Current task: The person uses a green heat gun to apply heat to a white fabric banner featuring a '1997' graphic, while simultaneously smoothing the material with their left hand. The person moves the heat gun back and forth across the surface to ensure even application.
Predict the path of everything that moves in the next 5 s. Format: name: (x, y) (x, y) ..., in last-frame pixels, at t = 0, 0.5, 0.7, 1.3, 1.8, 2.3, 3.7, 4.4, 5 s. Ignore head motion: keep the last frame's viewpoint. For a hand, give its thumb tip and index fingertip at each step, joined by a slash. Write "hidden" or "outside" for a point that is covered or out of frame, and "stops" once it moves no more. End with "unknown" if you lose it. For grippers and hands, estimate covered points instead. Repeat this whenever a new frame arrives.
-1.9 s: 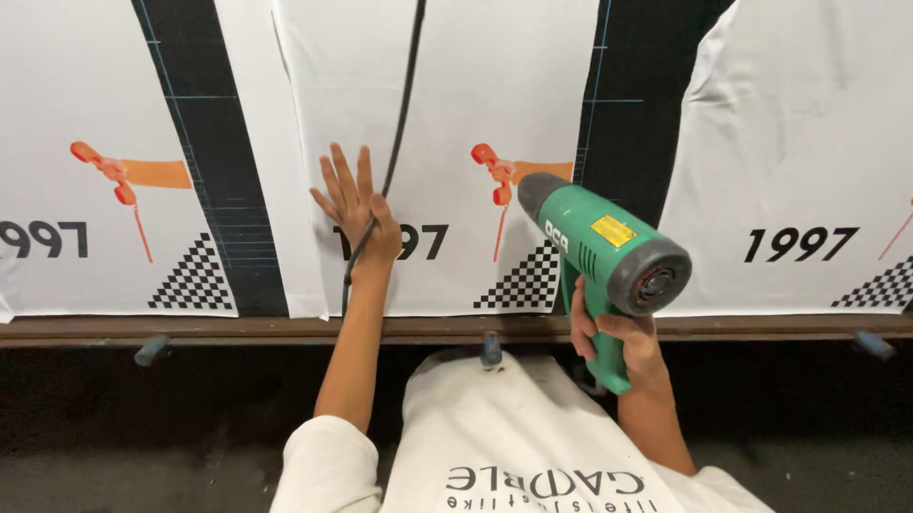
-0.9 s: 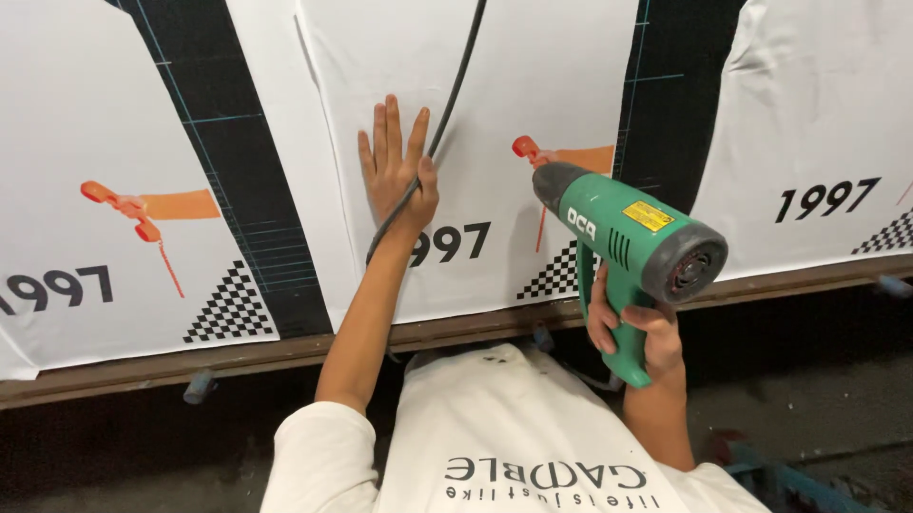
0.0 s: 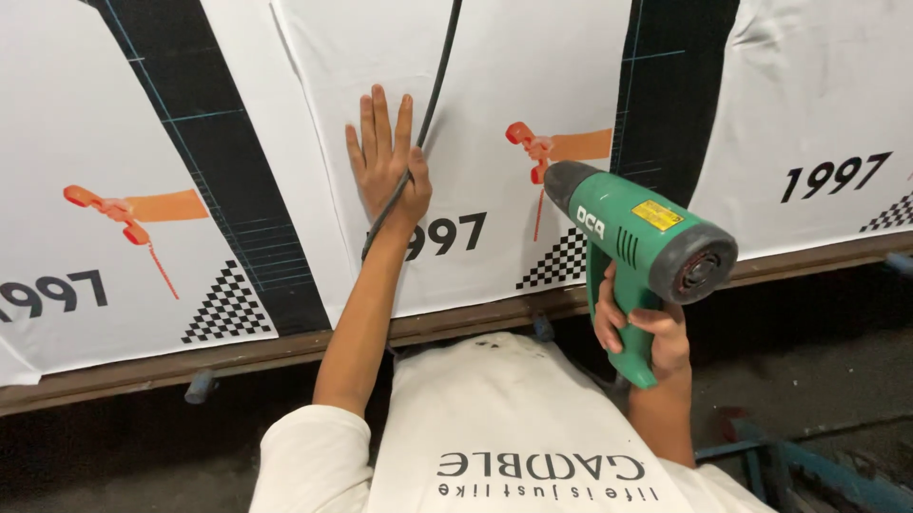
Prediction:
green heat gun: (635, 242) (644, 273) (643, 282) (653, 270) (645, 222) (702, 209) (691, 241) (656, 230) (663, 253)
black power cord: (422, 140) (425, 145) (400, 160) (391, 170) (389, 174) stops
left hand: (411, 146)/(407, 97) (425, 147)/(413, 97) (430, 147)/(416, 98) (435, 148)/(413, 98) (432, 149)/(409, 101) (433, 147)/(409, 101) (429, 140)/(411, 101) stops
right hand: (630, 314)/(606, 276) (644, 344)/(614, 305) (648, 355)/(619, 317) (658, 340)/(623, 303) (649, 301)/(614, 258) (698, 289)/(665, 247) (698, 316)/(661, 273) (670, 314)/(627, 266) (666, 331)/(632, 288)

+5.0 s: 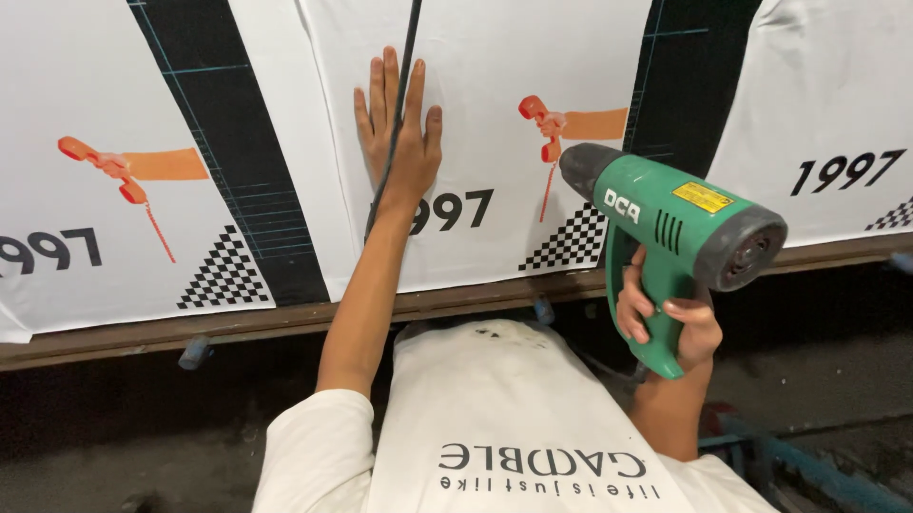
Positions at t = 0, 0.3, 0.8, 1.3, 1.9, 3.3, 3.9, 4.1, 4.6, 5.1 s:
green heat gun: (668, 225) (651, 246) (646, 275) (661, 229) (736, 211) (447, 291) (306, 270) (263, 248) (224, 233) (246, 276)
black power cord: (394, 140) (393, 140) (392, 142) (391, 141) (394, 134) (237, 174) (55, 180) (31, 174) outside outside
left hand: (432, 100)/(419, 59) (430, 100)/(420, 58) (430, 99)/(418, 57) (426, 101)/(416, 59) (423, 100)/(414, 56) (284, 209)/(198, 153) (4, 328)/outside outside outside outside
right hand: (666, 305)/(633, 260) (660, 322)/(625, 286) (659, 342)/(623, 308) (667, 313)/(627, 264) (712, 290)/(687, 242) (467, 371)/(428, 322) (325, 353)/(297, 306) (281, 332)/(261, 282) (221, 321)/(224, 270) (225, 358)/(234, 302)

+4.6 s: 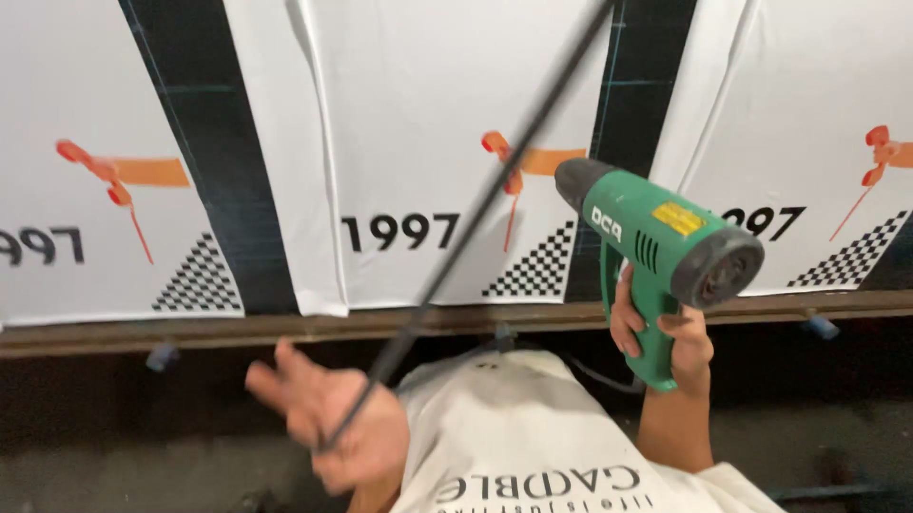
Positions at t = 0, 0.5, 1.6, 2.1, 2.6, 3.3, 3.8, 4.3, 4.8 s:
green heat gun: (653, 242) (678, 281) (687, 277) (696, 266) (696, 264) (654, 244) (649, 242) (625, 226) (599, 230)
black power cord: (468, 231) (514, 172) (548, 184) (701, 196) (709, 212) (568, 179) (443, 167) (392, 149) (391, 150)
left hand: (312, 467)/(288, 421) (405, 291)/(431, 255) (434, 285)/(459, 290) (544, 326)/(552, 334) (537, 382)/(517, 384) (483, 294)/(487, 259) (428, 191)/(405, 136) (394, 152)/(357, 103) (398, 148)/(352, 104)
right hand: (657, 318)/(623, 274) (665, 351)/(633, 303) (675, 349)/(646, 297) (680, 337)/(650, 290) (672, 332)/(650, 284) (642, 316)/(620, 268) (631, 310)/(610, 264) (621, 298)/(590, 253) (602, 298)/(568, 254)

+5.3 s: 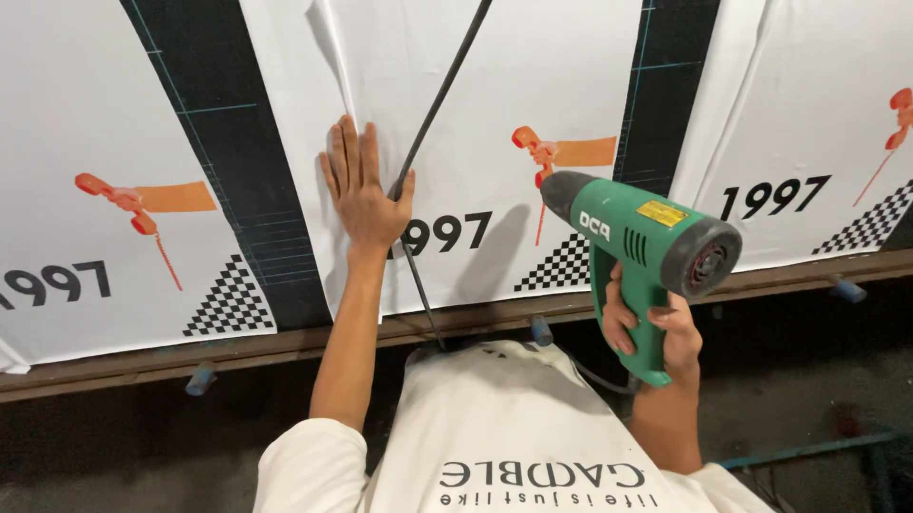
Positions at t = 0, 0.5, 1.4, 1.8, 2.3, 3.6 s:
green heat gun: (639, 242) (647, 217) (696, 216) (711, 229) (752, 209) (635, 216)
right hand: (649, 314)/(609, 270) (641, 293)/(611, 249) (692, 297)/(655, 246) (712, 306)/(672, 257) (743, 284)/(708, 242) (655, 300)/(605, 249)

